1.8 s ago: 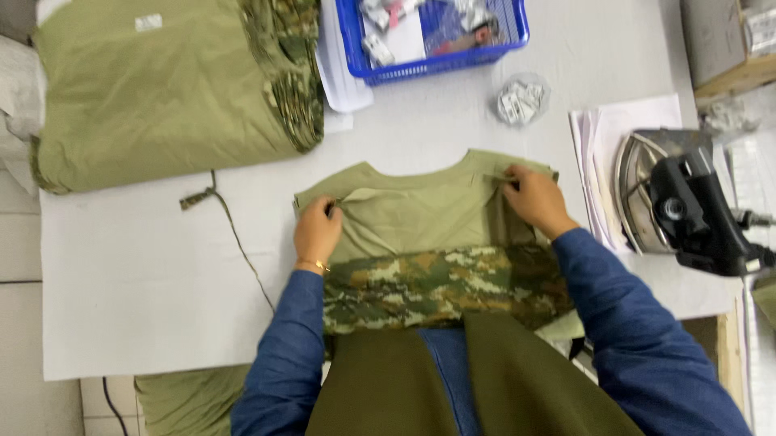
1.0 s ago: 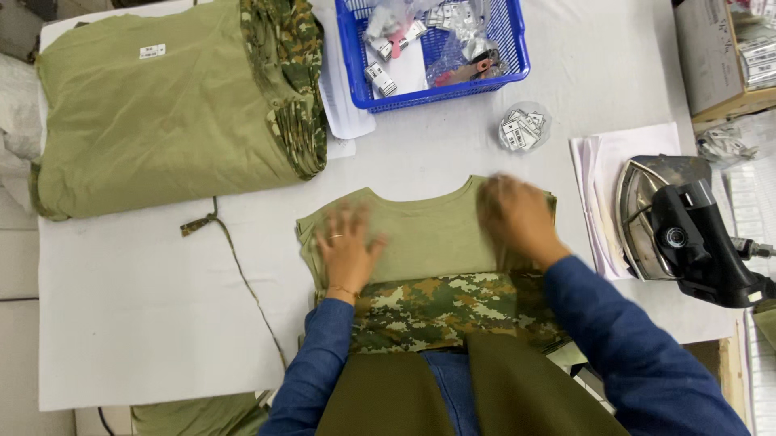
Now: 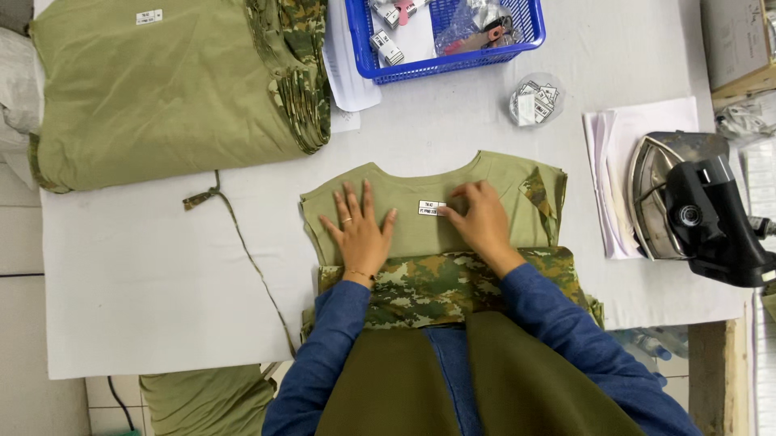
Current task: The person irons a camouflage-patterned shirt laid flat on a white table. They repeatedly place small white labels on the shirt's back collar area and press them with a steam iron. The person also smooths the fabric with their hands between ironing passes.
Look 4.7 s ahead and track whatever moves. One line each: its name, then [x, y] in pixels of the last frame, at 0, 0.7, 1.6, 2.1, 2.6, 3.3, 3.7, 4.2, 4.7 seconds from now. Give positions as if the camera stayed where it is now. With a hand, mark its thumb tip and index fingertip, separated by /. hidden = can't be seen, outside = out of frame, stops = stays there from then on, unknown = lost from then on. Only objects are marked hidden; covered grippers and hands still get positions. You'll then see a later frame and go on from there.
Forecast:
black and silver steam iron: [697, 208] [697, 208] [697, 208] [689, 208] [475, 202] [681, 206] [695, 210] stops
olive and camouflage shirt panel: hidden hidden hidden hidden hidden hidden [436, 288] [446, 296] [438, 223]
left hand: [394, 210]/[367, 182] [419, 219]/[380, 180] [419, 220]/[382, 181] [350, 198]/[324, 171] [316, 196]/[315, 182] [315, 197]/[315, 182] [416, 257]/[418, 248] [379, 303]/[377, 299] [365, 193]/[355, 192]
right hand: [441, 211]/[455, 197] [445, 216]/[465, 201] [444, 217]/[465, 201] [690, 176]/[733, 168] [422, 234]/[425, 195] [671, 176]/[704, 167] [455, 308]/[462, 290] [520, 290]/[518, 276] [510, 181]/[515, 171]

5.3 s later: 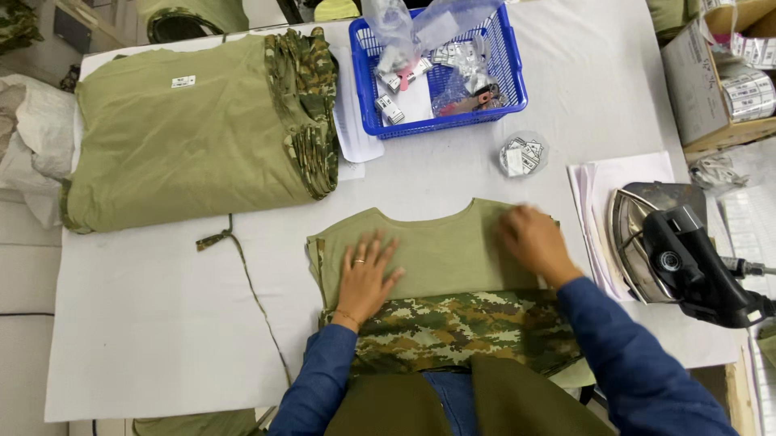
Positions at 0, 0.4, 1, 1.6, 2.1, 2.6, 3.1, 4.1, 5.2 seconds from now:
small white label: hidden hidden hidden [524, 141] [526, 146] [547, 168] [410, 250] [432, 253] [430, 251]
left hand: [402, 269]/[397, 238] [389, 253]/[369, 224] [388, 252]/[368, 223] [389, 251]/[369, 222] [389, 250]/[368, 221] [398, 250]/[389, 234] [413, 247]/[420, 242] [424, 259]/[382, 223] [414, 255]/[378, 223]
right hand: [503, 233]/[506, 222] [525, 156]/[527, 151] [518, 155]/[527, 138] [519, 152]/[526, 138] [531, 153]/[536, 141] [530, 161]/[529, 159] [541, 230]/[548, 216] [443, 251]/[456, 238] [455, 253]/[471, 236]

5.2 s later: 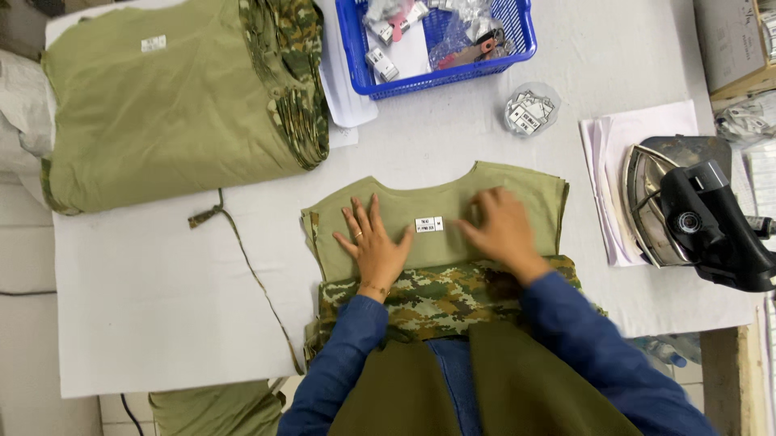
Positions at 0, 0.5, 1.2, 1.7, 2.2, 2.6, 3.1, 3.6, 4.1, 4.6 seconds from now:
black and silver steam iron: [694, 214] [672, 207] [514, 209] [694, 204] [704, 213] stops
olive and camouflage shirt panel: hidden hidden hidden hidden [442, 290] [443, 273] [437, 228] stops
left hand: [412, 229]/[373, 196] [336, 220]/[310, 197] [315, 220]/[304, 205] [334, 227]/[322, 211] [433, 302]/[430, 293] [360, 277]/[352, 262] [343, 199]/[341, 198] [396, 248]/[385, 231] [402, 229]/[387, 196] [402, 228]/[388, 197]
right hand: [456, 225]/[473, 206] [657, 175]/[678, 164] [475, 211]/[478, 192] [672, 174]/[751, 127] [439, 315]/[458, 300] [534, 278]/[525, 250] [524, 176]/[522, 173] [518, 198]/[535, 171] [527, 121]/[535, 104] [542, 111]/[553, 91]

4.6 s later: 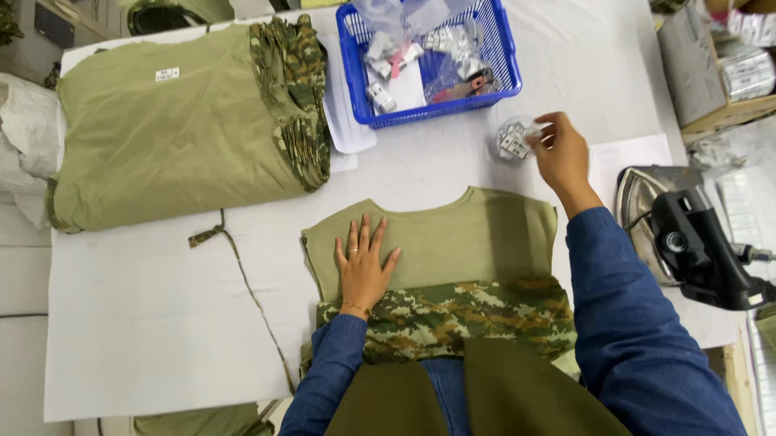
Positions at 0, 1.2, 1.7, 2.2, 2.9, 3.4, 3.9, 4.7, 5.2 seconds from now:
black and silver steam iron: [683, 235] [683, 235] [683, 235] [683, 236] [429, 246] [652, 230] [674, 234] stops
olive and camouflage shirt panel: hidden hidden hidden hidden hidden hidden [437, 317] [435, 280] [435, 253]
small white label: [533, 133] [429, 243] [429, 244] [429, 243] [429, 243] [429, 243] [429, 243] [429, 243] hidden
left hand: [399, 250]/[385, 220] [419, 251]/[375, 214] [418, 253]/[376, 216] [359, 231]/[334, 208] [329, 231]/[310, 214] [329, 233]/[311, 216] [429, 296]/[422, 293] [350, 282]/[343, 272] [357, 221]/[353, 218]
right hand: [528, 140]/[538, 123] [439, 244]/[459, 230] [441, 244]/[459, 231] [642, 182]/[684, 171] [383, 270]/[374, 241] [637, 188]/[659, 184] [448, 339]/[454, 332] [523, 254]/[520, 253] [514, 202]/[521, 198]

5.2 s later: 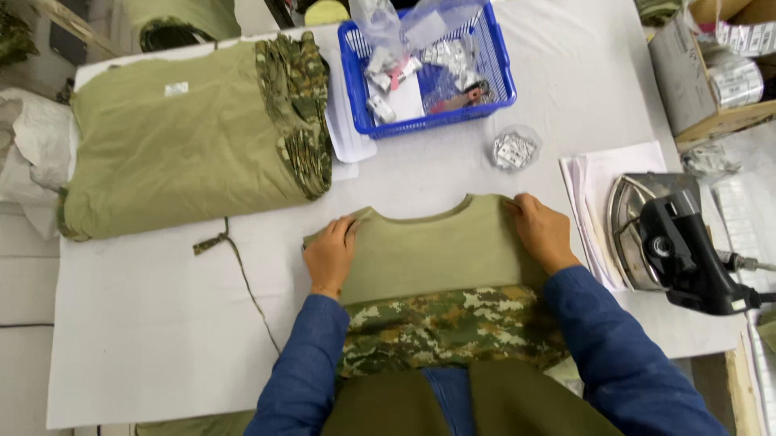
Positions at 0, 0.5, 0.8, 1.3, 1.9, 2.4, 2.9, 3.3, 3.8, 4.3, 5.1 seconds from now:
black and silver steam iron: [671, 242] [671, 242] [671, 242] [671, 242] [671, 242] [671, 242] [671, 242] [641, 230] [428, 243] [666, 224] [673, 225]
small white label: hidden hidden hidden [502, 178] [426, 248] stops
left hand: [358, 225]/[354, 222] [403, 285]/[395, 258] [399, 256]/[388, 225] [394, 249]/[380, 221] [412, 251]/[371, 221] [413, 249]/[372, 221] [377, 238]/[355, 217] [340, 236]/[322, 217] [311, 242]/[306, 231] [319, 237]/[311, 228] [422, 327]/[425, 310]
right hand: [512, 207]/[519, 203] [500, 201]/[504, 185] [510, 151]/[514, 138] [502, 177]/[502, 171] [434, 251]/[455, 239] [433, 250]/[456, 239] [585, 237]/[617, 192] [610, 199]/[640, 186] [384, 269]/[383, 235] [660, 178]/[685, 188] [450, 348]/[455, 330]

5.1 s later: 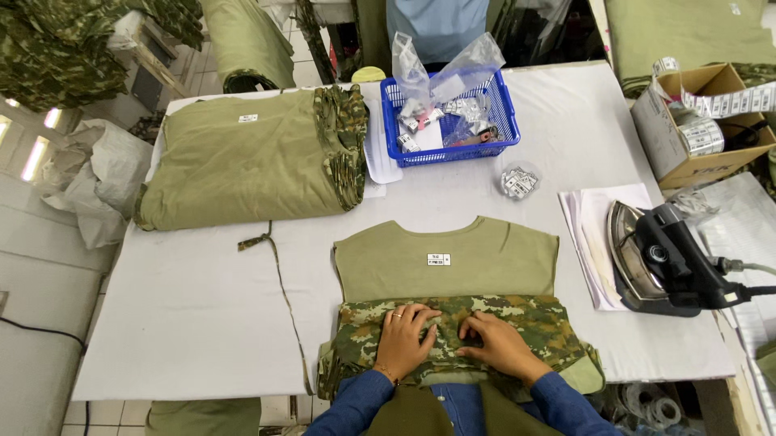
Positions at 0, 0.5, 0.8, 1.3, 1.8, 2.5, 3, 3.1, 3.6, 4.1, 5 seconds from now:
olive and camouflage shirt panel: [449, 333] [448, 330] [451, 333] [456, 334] [448, 312] [444, 272] stops
small white label: hidden hidden hidden hidden hidden hidden [523, 181] [529, 177] [441, 262] stops
left hand: [434, 327]/[438, 313] [434, 323]/[434, 310] [462, 354]/[443, 329] [449, 337]/[444, 341] [373, 290]/[368, 286] [424, 272]/[428, 249] [415, 252]/[407, 227] [415, 253]/[405, 229] [426, 261]/[394, 237] [432, 266]/[396, 235] [431, 259]/[400, 236]
right hand: [458, 355]/[464, 338] [456, 340]/[465, 336] [460, 325]/[472, 330] [470, 342]/[481, 337] [530, 291]/[534, 300] [512, 253]/[518, 241] [516, 186]/[523, 177] [525, 185]/[529, 166] [451, 263]/[465, 256] [449, 269]/[453, 255] [501, 223]/[507, 216]

